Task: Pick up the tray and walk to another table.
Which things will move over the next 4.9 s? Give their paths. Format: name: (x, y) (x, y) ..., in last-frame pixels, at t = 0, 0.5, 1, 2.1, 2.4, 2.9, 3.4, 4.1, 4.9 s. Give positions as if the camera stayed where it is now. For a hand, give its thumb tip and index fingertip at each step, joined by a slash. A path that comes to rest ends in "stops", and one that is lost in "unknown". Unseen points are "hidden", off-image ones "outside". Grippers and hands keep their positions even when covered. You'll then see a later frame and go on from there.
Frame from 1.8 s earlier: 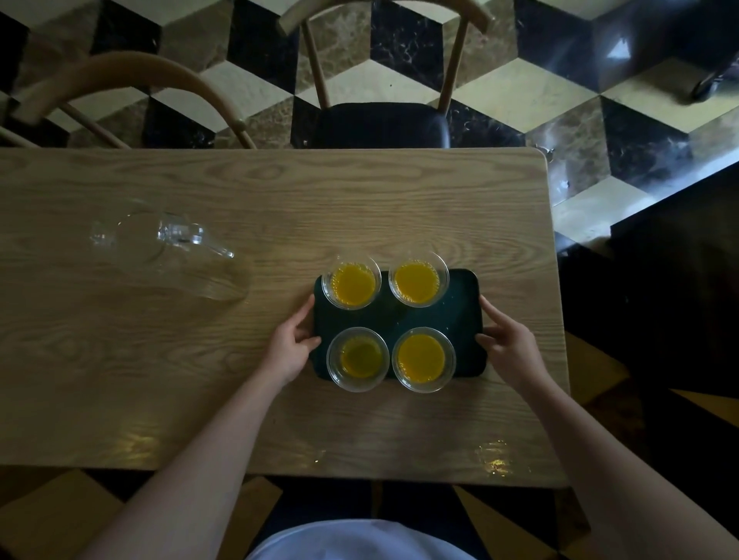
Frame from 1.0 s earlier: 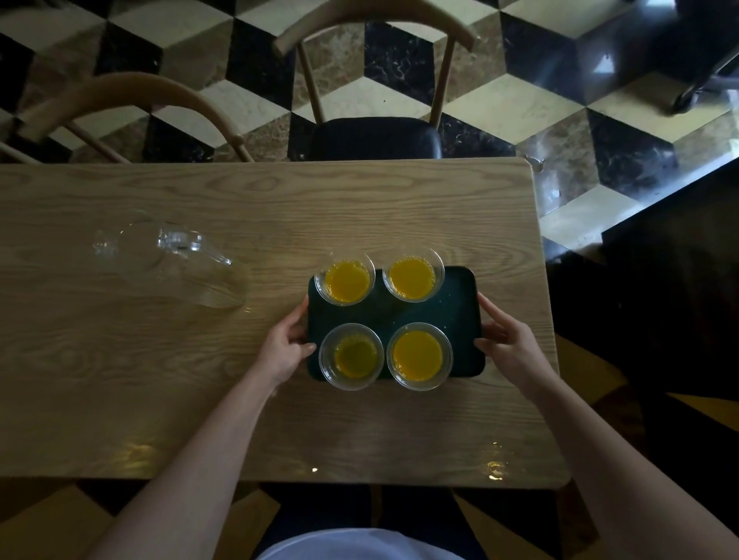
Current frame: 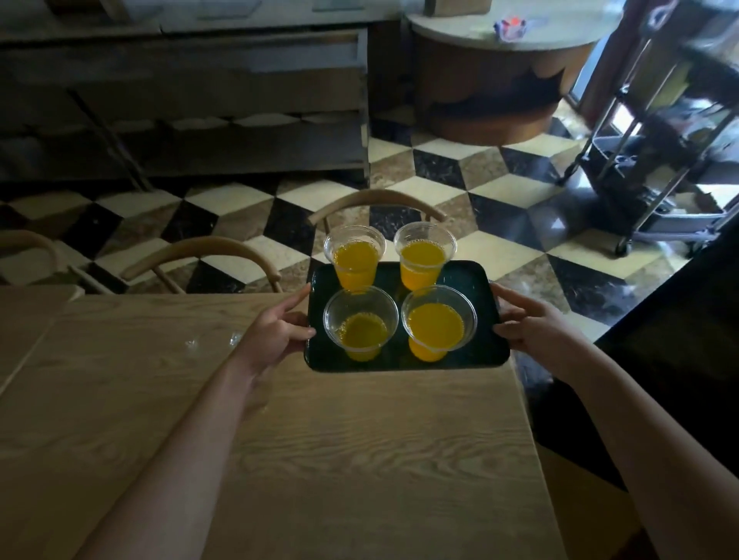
dark green tray with four cups of juice: (404, 316) (408, 255) (413, 189) outside outside hidden hidden hidden hidden
left hand: (310, 333)/(313, 288) (291, 268)/(298, 224) (266, 199)/(284, 161) outside outside unknown
right hand: (498, 333)/(486, 289) (526, 272)/(502, 226) (561, 199)/(533, 149) outside outside unknown

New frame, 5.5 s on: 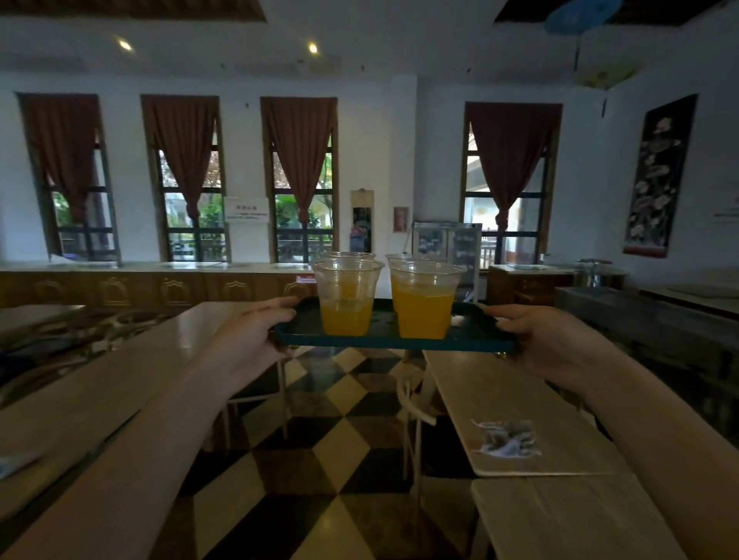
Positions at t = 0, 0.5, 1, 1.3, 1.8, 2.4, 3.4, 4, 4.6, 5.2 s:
dark green tray with four cups of juice: (394, 326) (335, 315) (341, 302) (351, 285) (358, 272) (347, 264) (353, 255) (362, 251) (359, 248) (357, 244)
left hand: (292, 315)/(304, 301) (249, 305)/(259, 292) (275, 298)/(283, 289) (295, 280)/(300, 274) (314, 268)/(318, 264) (313, 262)/(316, 259) (328, 253)/(330, 250) (341, 249)/(343, 247) (340, 246)/(343, 244) (340, 242)/(343, 240)
right hand: (500, 328)/(477, 313) (419, 314)/(405, 301) (405, 300)/(396, 291) (404, 284)/(396, 276) (401, 270)/(395, 266) (379, 262)/(374, 258) (376, 254)/(374, 251) (383, 250)/(381, 248) (377, 248)/(376, 246) (374, 245)/(372, 243)

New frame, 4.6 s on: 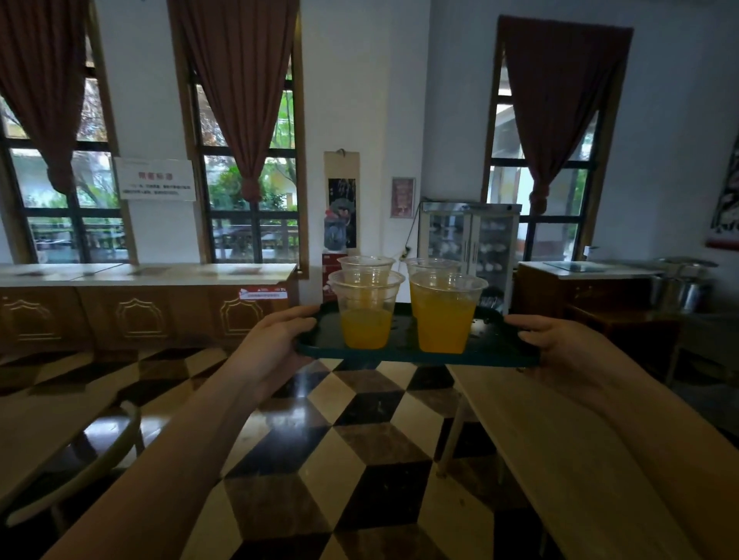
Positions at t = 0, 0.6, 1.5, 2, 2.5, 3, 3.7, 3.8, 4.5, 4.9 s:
dark green tray with four cups of juice: (415, 335) (378, 287) (432, 266) (480, 270) (537, 276) (583, 270) (634, 272) (641, 272) (645, 311) (632, 347)
left hand: (310, 323)/(325, 308) (310, 278)/(321, 269) (387, 260)/(394, 254) (437, 264)/(444, 260) (495, 267)/(503, 263) (549, 257)/(559, 255) (599, 259)/(611, 258) (604, 259)/(615, 257) (610, 296)/(623, 294) (597, 333)/(608, 326)
right hand: (520, 339)/(500, 322) (449, 291)/(438, 280) (482, 270)/(477, 262) (526, 275)/(524, 267) (584, 284)/(583, 275) (624, 278)/(627, 271) (676, 282)/(684, 276) (687, 283)/(694, 276) (686, 328)/(692, 318) (666, 372)/(676, 362)

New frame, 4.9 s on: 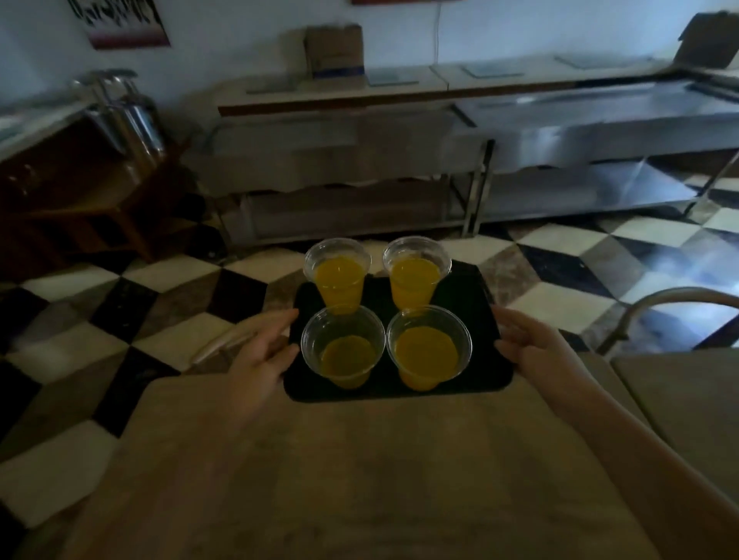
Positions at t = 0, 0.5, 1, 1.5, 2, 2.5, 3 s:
dark green tray with four cups of juice: (396, 333) (400, 409) (401, 481) (409, 545) (401, 517) (402, 504) (402, 506)
left hand: (295, 345)/(299, 312) (305, 420)/(311, 390) (320, 500)/(317, 457) outside/(323, 536) (327, 538)/(321, 501) (329, 526)/(322, 487) (332, 527)/(323, 487)
right hand: (506, 350)/(486, 313) (494, 424)/(482, 386) (491, 501)/(476, 455) outside/(481, 515) (490, 547)/(469, 494) (489, 532)/(467, 480) (491, 527)/(471, 479)

